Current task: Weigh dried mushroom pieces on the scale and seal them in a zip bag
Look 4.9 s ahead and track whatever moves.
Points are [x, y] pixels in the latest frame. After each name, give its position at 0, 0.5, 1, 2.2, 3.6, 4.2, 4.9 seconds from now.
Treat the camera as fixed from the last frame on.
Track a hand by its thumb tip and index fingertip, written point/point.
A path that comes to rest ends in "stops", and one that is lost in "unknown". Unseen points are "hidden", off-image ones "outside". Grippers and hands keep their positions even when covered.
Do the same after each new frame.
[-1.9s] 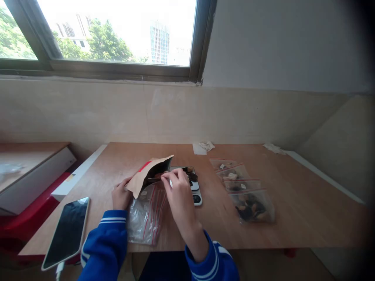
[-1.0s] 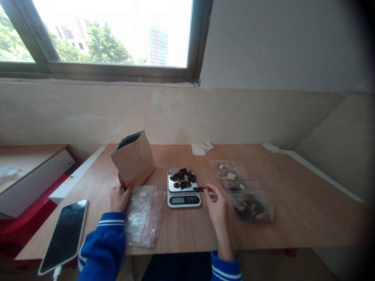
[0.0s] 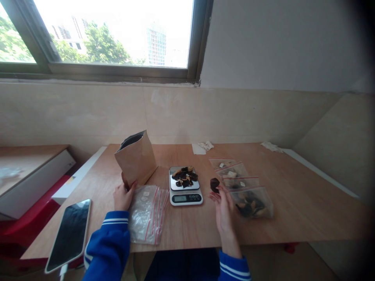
dark rounded dried mushroom piece: [214, 185] [203, 196] [181, 183] hidden hidden [209, 201] [182, 179]
forked dried mushroom piece with pale tip: [186, 183] [186, 183] hidden [195, 178] [210, 193] [211, 192] [213, 190]
right hand: [219, 189]/[218, 187] [205, 187]/[204, 185] [179, 183]/[183, 181] [194, 181]/[196, 175] [210, 189]/[210, 184] [214, 189]/[205, 188] [179, 176]/[183, 174]

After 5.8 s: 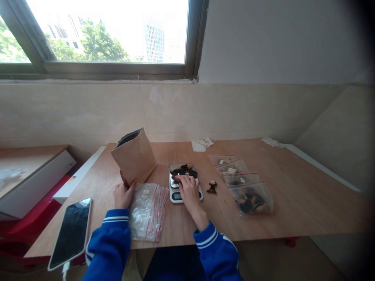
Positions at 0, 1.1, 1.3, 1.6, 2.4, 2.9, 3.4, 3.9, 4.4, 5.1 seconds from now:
clear zip bag with red seal: [144, 210] [144, 210] [144, 210] [144, 210] [144, 209] [144, 207] [154, 199] [156, 185] stops
dark rounded dried mushroom piece: [178, 179] [181, 194] [177, 193] [175, 180] [179, 181] stops
right hand: [182, 184]/[175, 179] [182, 191]/[179, 191] [182, 188]/[179, 189] [179, 177]/[176, 177] [210, 198]/[205, 197] [163, 213]/[162, 203] [160, 198]/[157, 198] [192, 181]/[191, 174] [192, 178]/[188, 171] [190, 177]/[187, 173]

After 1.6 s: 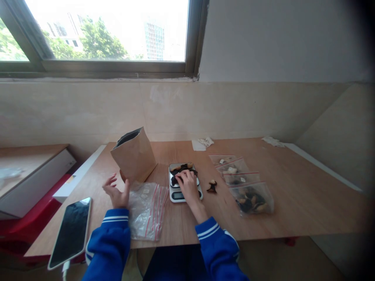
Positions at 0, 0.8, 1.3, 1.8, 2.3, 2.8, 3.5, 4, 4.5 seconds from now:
clear zip bag with red seal: [144, 210] [143, 208] [143, 206] [154, 199] [155, 184] [155, 182] [156, 184] stops
tan and black dried mushroom piece: [190, 175] [190, 175] [190, 175] [190, 175] [190, 175] [190, 176] [190, 176] [161, 177] [159, 186]
left hand: [129, 180]/[115, 176] [151, 212]/[150, 197] [147, 210]/[143, 201] [157, 205]/[154, 191] [147, 179]/[147, 182] [146, 181]/[148, 178] unknown
right hand: [179, 177]/[176, 177] [210, 198]/[205, 197] [163, 213]/[162, 203] [160, 198]/[157, 197] [192, 180]/[191, 174] [192, 177]/[188, 171] [190, 177]/[187, 172] [164, 168]/[163, 164] [183, 184]/[179, 180]

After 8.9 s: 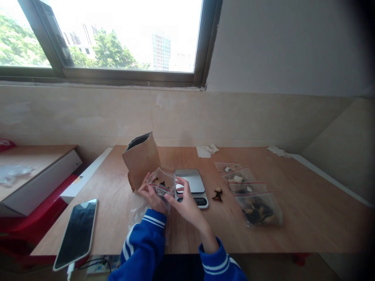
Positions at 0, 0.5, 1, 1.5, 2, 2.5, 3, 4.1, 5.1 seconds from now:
clear zip bag with red seal: [162, 187] [185, 197] [191, 208] [194, 212] [195, 212] [195, 214] stops
left hand: [149, 188]/[149, 186] [166, 187]/[165, 180] [172, 192]/[174, 192] [176, 199]/[176, 197] [178, 203]/[176, 201] [177, 203]/[175, 202] [179, 205]/[179, 205] [183, 208]/[183, 206] [187, 209]/[186, 207]
right hand: [168, 193]/[177, 178] [206, 193]/[200, 188] [215, 196]/[206, 195] [214, 203]/[209, 201] [215, 202]/[212, 199] [219, 203]/[213, 200] [216, 205]/[212, 203] [209, 205]/[206, 203] [206, 206]/[202, 204]

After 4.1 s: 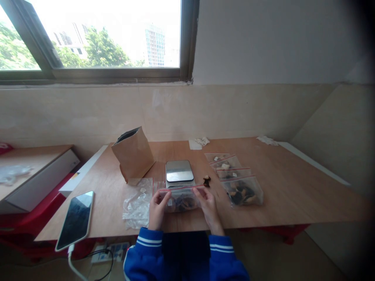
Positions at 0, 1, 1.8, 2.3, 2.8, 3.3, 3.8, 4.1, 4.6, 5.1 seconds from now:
left hand: [170, 193]/[171, 193] [174, 194]/[174, 194] [177, 197]/[176, 194] [178, 197]/[178, 194] [178, 197]/[178, 198] [181, 196]/[180, 198] [181, 198]/[181, 197] [181, 196]/[181, 197] [182, 196]/[181, 197] [178, 197]/[177, 195]
right hand: [194, 190]/[193, 190] [192, 191]/[189, 190] [188, 196]/[186, 194] [188, 194]/[186, 194] [191, 196]/[188, 194] [191, 193]/[191, 194] [187, 195]/[186, 196] [185, 195]/[185, 197] [185, 194]/[185, 197] [185, 194]/[184, 192]

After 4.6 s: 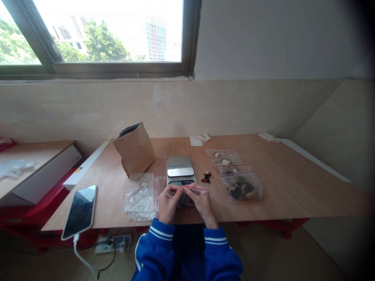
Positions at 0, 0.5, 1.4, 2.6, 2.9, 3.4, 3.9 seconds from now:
clear zip bag with red seal: [184, 196] [182, 196] [182, 198] [181, 197] [180, 198] [195, 173] [205, 158]
left hand: [182, 190]/[182, 191] [178, 190]/[177, 189] [180, 190]/[181, 191] [171, 185]/[174, 191] [160, 182]/[170, 187] [145, 173]/[153, 176] [121, 168]/[109, 165]
right hand: [185, 188]/[185, 191] [185, 188]/[184, 186] [183, 189]/[183, 190] [192, 185]/[185, 190] [198, 183]/[184, 188] unknown

